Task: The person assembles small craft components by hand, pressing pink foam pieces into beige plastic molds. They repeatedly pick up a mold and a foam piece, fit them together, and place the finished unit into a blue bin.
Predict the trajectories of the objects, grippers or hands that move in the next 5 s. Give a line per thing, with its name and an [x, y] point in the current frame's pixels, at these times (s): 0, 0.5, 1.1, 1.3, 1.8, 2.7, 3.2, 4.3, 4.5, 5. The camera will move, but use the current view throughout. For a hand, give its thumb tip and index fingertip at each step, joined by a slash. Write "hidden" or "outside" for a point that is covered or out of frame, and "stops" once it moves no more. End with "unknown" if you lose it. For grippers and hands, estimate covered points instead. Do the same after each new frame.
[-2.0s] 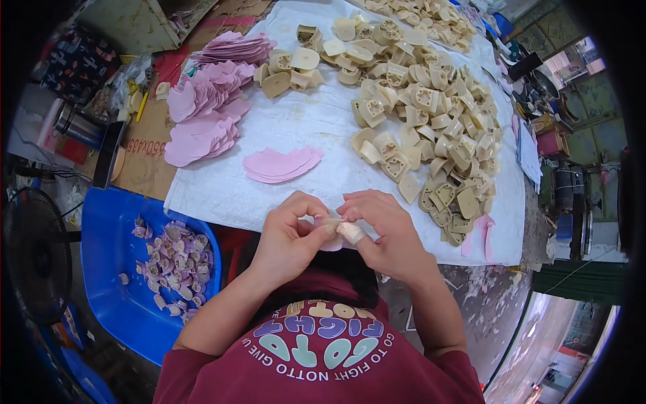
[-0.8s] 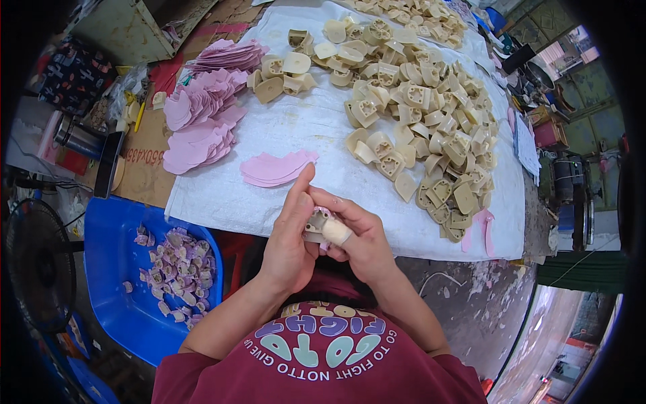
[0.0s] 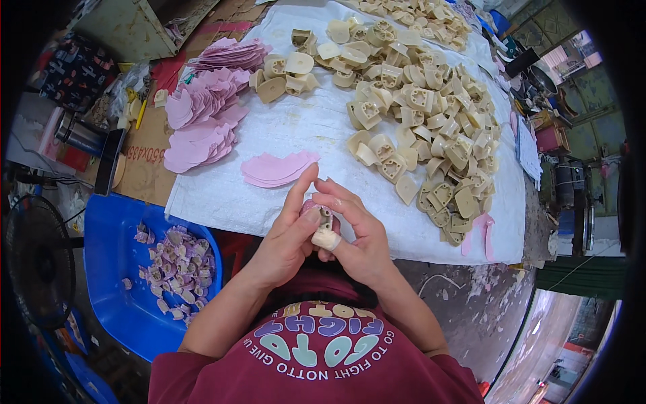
beige mold wrapped in glittery pink: [321, 219] [329, 221] [338, 234] [339, 232] [341, 220] [332, 213] [343, 223] [199, 241] hidden hidden
left hand: [313, 209]/[315, 170] [328, 243]/[330, 169] [321, 246]/[336, 214] [330, 244]/[333, 210] [348, 231]/[331, 209] [326, 216]/[329, 189] [342, 221]/[343, 190] [197, 248]/[193, 230] [168, 260]/[154, 231] [282, 205]/[281, 182]
right hand: [317, 236]/[316, 200] [358, 219]/[343, 195] [346, 223]/[340, 215] [358, 217]/[345, 211] [363, 203]/[349, 197] [346, 211]/[340, 185] [369, 223]/[358, 243] [327, 209]/[328, 184] [288, 181]/[286, 167] [312, 164]/[312, 159]

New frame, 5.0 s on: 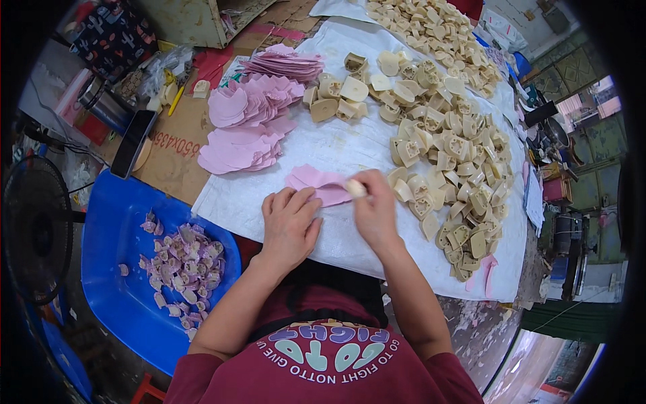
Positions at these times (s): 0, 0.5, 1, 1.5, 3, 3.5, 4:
curved pink foam piece: [323, 182] [354, 150] [329, 213] [355, 198] [367, 173] [368, 193] [351, 166]
beige plastic mold: hidden hidden hidden hidden [367, 224] [363, 236] [338, 256]
beige plastic mold: hidden hidden hidden hidden [388, 224] [386, 216] [383, 208]
beige plastic mold: hidden hidden hidden [368, 184] hidden [357, 168] [357, 168]
beige plastic mold: hidden hidden hidden [392, 207] [402, 182] stops
left hand: [315, 222]/[318, 200] [307, 222]/[306, 199] [319, 203]/[335, 201] [338, 180]/[359, 178] [349, 175]/[371, 164] [345, 194]/[367, 179] [335, 161]/[350, 145]
right hand: [352, 188]/[354, 184] [364, 177]/[365, 169] [389, 220]/[388, 200] [386, 239]/[387, 221] [381, 240]/[394, 219] [359, 241]/[361, 222] [336, 259]/[335, 247]

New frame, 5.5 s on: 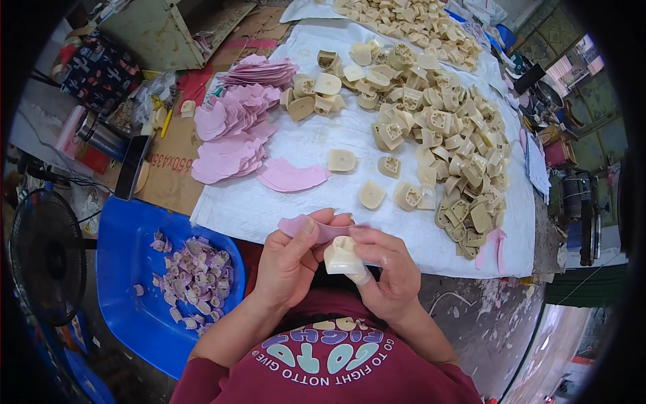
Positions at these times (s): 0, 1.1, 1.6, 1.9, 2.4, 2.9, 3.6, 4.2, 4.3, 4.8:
curved pink foam piece: [318, 229] [351, 228] [342, 236] [338, 240] [344, 239] [335, 259] [341, 240] [352, 237] [360, 210] [369, 229]
beige plastic mold: [341, 255] [365, 240] [354, 234] [350, 232] [354, 234] [350, 248] [351, 226] [347, 228] [337, 220] [357, 235]
left hand: [311, 222]/[332, 211] [344, 229]/[355, 218] [340, 229]/[350, 230] [336, 226]/[344, 220] [341, 231]/[349, 217] [345, 245]/[352, 225] [341, 215]/[346, 211] [335, 239]/[335, 227] [334, 238]/[333, 225] [344, 250]/[351, 237]
right hand: [349, 264]/[356, 245] [371, 250]/[383, 238] [368, 250]/[369, 230] [368, 245]/[364, 227] [362, 245]/[362, 227] [365, 257]/[360, 238] [348, 231]/[352, 219] [355, 250]/[364, 207] [375, 244]/[400, 185] [384, 240]/[370, 222]

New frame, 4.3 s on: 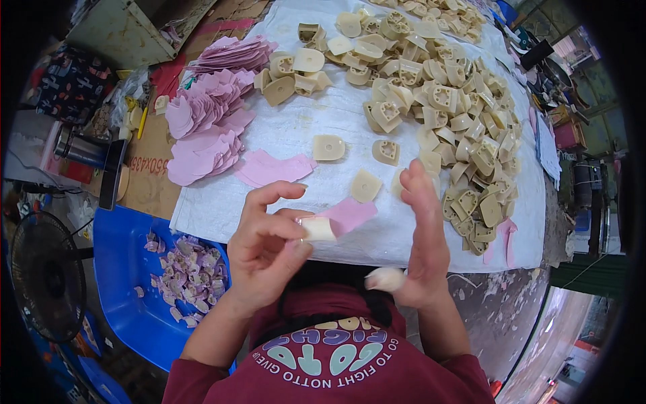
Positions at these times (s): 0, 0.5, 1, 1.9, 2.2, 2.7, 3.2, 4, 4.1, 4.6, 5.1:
curved pink foam piece: [345, 216] [358, 237] [336, 226] [329, 224] [335, 219] [319, 216] [322, 232] [332, 227] [335, 226] [335, 242] [340, 231]
beige plastic mold: [317, 229] [344, 244] [340, 225] [331, 223] [335, 219] [324, 221] [319, 225] [332, 227] [333, 226] [335, 240] [340, 231]
left hand: [315, 250]/[311, 237] [330, 260]/[335, 250] [337, 236]/[337, 230] [336, 225]/[330, 214] [326, 222]/[328, 206] [312, 218]/[322, 175] [309, 191]/[315, 169] [342, 253]/[314, 169] [326, 246]/[334, 181] [318, 252]/[329, 216] [341, 240]/[330, 213]
right hand: [364, 259]/[395, 185] [377, 248]/[361, 227] [355, 241]/[356, 219] [347, 224]/[344, 215] [346, 223]/[341, 217] [339, 227]/[328, 191] [324, 221]/[313, 195] [348, 229]/[333, 198] [361, 215]/[345, 202] [342, 233]/[335, 221] [361, 217]/[346, 211]

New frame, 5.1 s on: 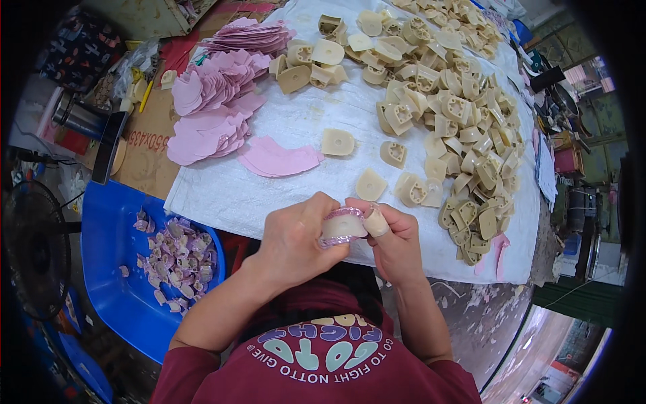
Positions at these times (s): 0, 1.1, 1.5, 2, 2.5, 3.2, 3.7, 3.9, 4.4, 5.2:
curved pink foam piece: [342, 227] [262, 217] hidden hidden hidden hidden hidden hidden hidden hidden
beige plastic mold: [342, 227] [262, 217] hidden hidden hidden hidden hidden hidden hidden hidden
curved pink foam piece: [280, 159] [280, 159] [269, 165] [360, 169] [305, 190] [300, 198] [291, 199] [299, 201] [307, 218] [319, 243]
beige plastic mold: [370, 185] [370, 185] [370, 185] [370, 185] [370, 185] [317, 228] [315, 223] [325, 216] [336, 221] [328, 226]
left hand: [342, 236]/[334, 208] [275, 222]/[258, 203] [189, 220]/[166, 201] [281, 220]/[272, 191] [271, 173]/[293, 169] [288, 194]/[321, 175] [286, 194]/[320, 181] [302, 201]/[315, 193] [327, 222]/[331, 217] [313, 217]/[323, 213]
right hand: [365, 215]/[350, 208] [291, 218]/[285, 187] [289, 180]/[286, 171] [372, 192]/[371, 183] [376, 201]/[378, 178] [337, 234]/[343, 215] [335, 231]/[341, 215] [347, 232]/[348, 211] [352, 236]/[347, 214] [332, 232]/[334, 217]

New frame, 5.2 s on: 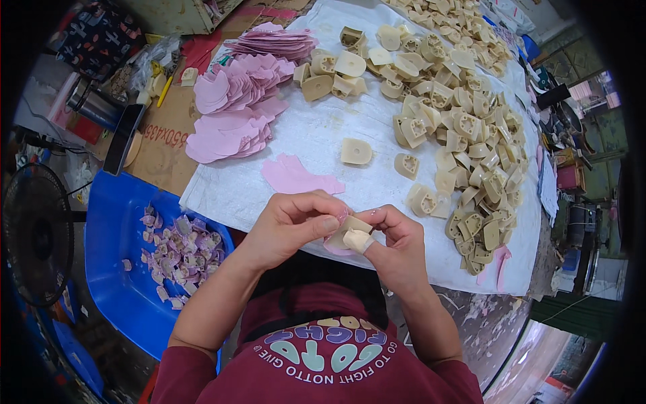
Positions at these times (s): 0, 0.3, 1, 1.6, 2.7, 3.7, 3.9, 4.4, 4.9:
curved pink foam piece: [338, 246] [337, 249] [373, 243] [355, 225] [343, 230] [342, 226] [342, 231] [340, 216] [358, 230]
beige plastic mold: [350, 230] [342, 233] [359, 259] [352, 217] [346, 230] [339, 228] [343, 229] [347, 225] [357, 230]
left hand: [334, 222]/[344, 219] [338, 218]/[339, 218] [339, 271]/[347, 266] [338, 231]/[344, 223] [346, 229]/[337, 223] [334, 206]/[332, 169] [342, 203]/[339, 166] [340, 217]/[340, 172] [354, 249]/[339, 165]
right hand: [350, 237]/[352, 223] [347, 238]/[350, 226] [390, 247]/[375, 229] [359, 237]/[359, 208] [356, 230]/[361, 223] [353, 222]/[338, 194] [347, 217]/[342, 190] [344, 238]/[340, 197] [370, 227]/[360, 193]

